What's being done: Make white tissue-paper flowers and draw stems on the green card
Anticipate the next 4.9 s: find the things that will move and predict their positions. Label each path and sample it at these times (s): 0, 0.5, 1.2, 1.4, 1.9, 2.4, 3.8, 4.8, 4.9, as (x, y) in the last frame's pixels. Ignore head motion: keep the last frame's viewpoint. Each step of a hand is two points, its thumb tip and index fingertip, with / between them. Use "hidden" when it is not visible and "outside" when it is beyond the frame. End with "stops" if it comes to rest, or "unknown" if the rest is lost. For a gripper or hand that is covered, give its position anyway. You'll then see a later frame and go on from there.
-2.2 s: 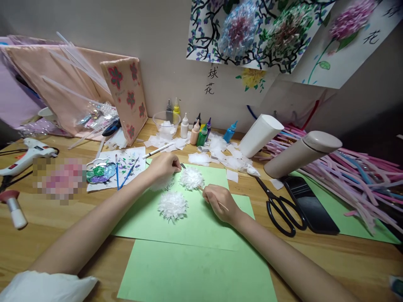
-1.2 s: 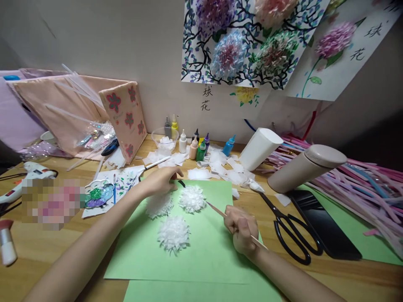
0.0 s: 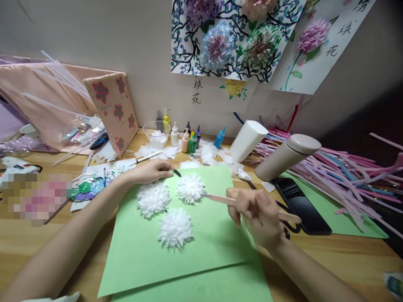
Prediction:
green card with white tissue flowers: (179, 228) (181, 222) (179, 221) (179, 220) (180, 220) (180, 221) (164, 215) stops
wooden craft stick: (252, 207) (222, 204) (222, 214) (216, 214) (211, 213) (209, 214) (239, 194) (207, 206) (203, 203)
small white tissue-paper square: hidden hidden hidden hidden hidden hidden (222, 182) (191, 208) (189, 207)
left hand: (175, 174)/(173, 177) (177, 176)/(173, 178) (177, 176)/(173, 178) (177, 176)/(172, 179) (177, 176)/(173, 178) (177, 176)/(173, 178) (170, 172)/(167, 173) (190, 192)/(191, 176) (190, 192)/(191, 176)
right hand: (254, 188)/(245, 220) (223, 191)/(220, 212) (218, 203)/(217, 219) (212, 208)/(213, 222) (205, 207)/(208, 220) (202, 204)/(206, 217) (225, 184)/(232, 187) (198, 206)/(200, 205) (196, 204)/(197, 203)

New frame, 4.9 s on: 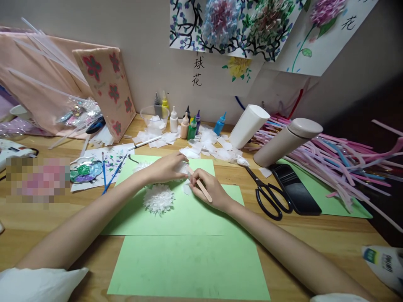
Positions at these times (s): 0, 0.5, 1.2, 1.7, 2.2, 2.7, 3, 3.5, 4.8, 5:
wooden craft stick: (201, 185) (206, 183) (213, 192) (205, 191) (204, 190) (211, 185) (207, 180) (207, 180) (214, 176) (213, 176)
small white tissue-paper square: (188, 189) (186, 174) (187, 179) hidden hidden hidden hidden hidden hidden hidden
left hand: (188, 175)/(190, 161) (192, 182)/(194, 173) (189, 176)/(186, 176) (173, 157)/(176, 160) (169, 158)/(173, 160) (173, 158)/(174, 158) (182, 172)/(181, 175) (182, 179)/(179, 181) (196, 173)/(193, 172) (195, 175)/(191, 175)
right hand: (195, 186)/(195, 185) (199, 185)/(200, 184) (208, 183)/(205, 198) (197, 184)/(196, 194) (195, 184)/(195, 195) (203, 180)/(203, 188) (195, 179)/(200, 180) (196, 180)/(200, 182) (200, 176)/(209, 179) (201, 176)/(208, 181)

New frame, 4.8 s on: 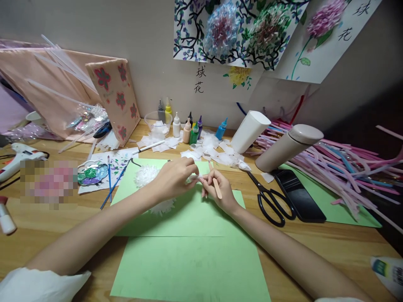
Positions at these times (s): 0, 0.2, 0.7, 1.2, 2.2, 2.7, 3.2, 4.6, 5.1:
wooden craft stick: (215, 181) (214, 181) (216, 182) (217, 179) (219, 180) (220, 178) (248, 160) (202, 193) (203, 196)
small white tissue-paper square: hidden hidden hidden hidden hidden (200, 174) (190, 191) hidden hidden
left hand: (198, 178)/(195, 176) (197, 179)/(193, 179) (196, 177)/(196, 180) (198, 177)/(198, 177) (199, 182)/(199, 179) (189, 157)/(188, 160) (191, 183)/(190, 185) (168, 166)/(172, 166) (167, 166)/(172, 166)
right hand: (202, 180)/(210, 183) (202, 181)/(209, 185) (201, 183)/(211, 186) (203, 177)/(212, 182) (203, 179)/(214, 182) (206, 174)/(216, 179) (231, 158)/(235, 158) (199, 191)/(196, 197) (194, 193)/(192, 196)

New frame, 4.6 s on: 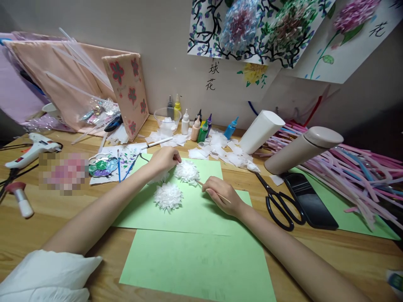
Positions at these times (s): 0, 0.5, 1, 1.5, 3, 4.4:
wooden craft stick: (211, 191) (211, 194) (211, 192) (211, 191) (217, 181) (227, 171)
left hand: (176, 162)/(180, 162) (175, 162)/(180, 163) (175, 162)/(180, 163) (175, 162)/(180, 163) (175, 162)/(180, 163) (168, 164)/(170, 157)
right hand: (208, 189)/(204, 194) (202, 190)/(199, 193) (205, 188)/(203, 194) (204, 187)/(202, 194) (211, 173)/(209, 185) (224, 162)/(219, 176)

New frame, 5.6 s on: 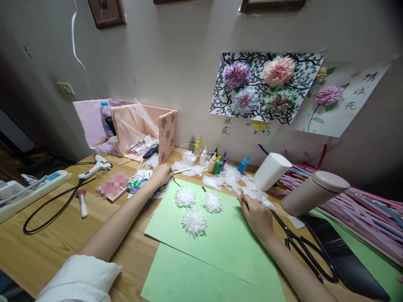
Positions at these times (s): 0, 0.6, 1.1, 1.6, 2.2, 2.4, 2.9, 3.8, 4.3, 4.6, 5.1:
white brush pen with black tip: (181, 171) (244, 204) (302, 240) (245, 216) (242, 219) (242, 220) (246, 221) (260, 216) (267, 215) (268, 213) (243, 217)
left hand: (173, 174)/(172, 174) (219, 197)/(216, 197) (217, 240)/(214, 251) (228, 256)/(226, 252) (230, 252)/(227, 250) (230, 252)/(226, 249) (229, 252)/(225, 251) (226, 250)/(226, 251) (226, 249)/(227, 251) (228, 251)/(229, 250) (229, 251)/(227, 248)
right hand: (239, 199)/(239, 201) (234, 198)/(228, 197) (277, 228)/(266, 223) (230, 214)/(229, 212) (229, 214)/(228, 213) (229, 217)/(229, 214) (233, 218)/(233, 216) (245, 217)/(246, 218) (253, 221)/(257, 223) (254, 218)/(256, 219) (230, 211)/(231, 211)

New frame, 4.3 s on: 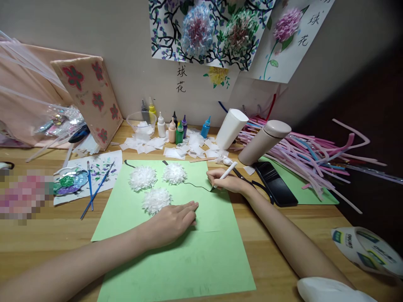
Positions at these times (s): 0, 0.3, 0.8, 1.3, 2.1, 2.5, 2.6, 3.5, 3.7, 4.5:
white brush pen with black tip: (225, 174) (227, 172) (204, 183) (202, 184) (204, 185) (205, 185) (204, 185) (206, 186) (209, 184) (212, 183)
right hand: (213, 184)/(217, 185) (215, 180)/(217, 181) (191, 182)/(193, 181) (190, 184)/(190, 183) (191, 185)/(192, 184) (192, 186)/(192, 185) (193, 186)/(193, 185) (196, 186)/(196, 186) (198, 184)/(198, 183) (200, 185)/(201, 185)

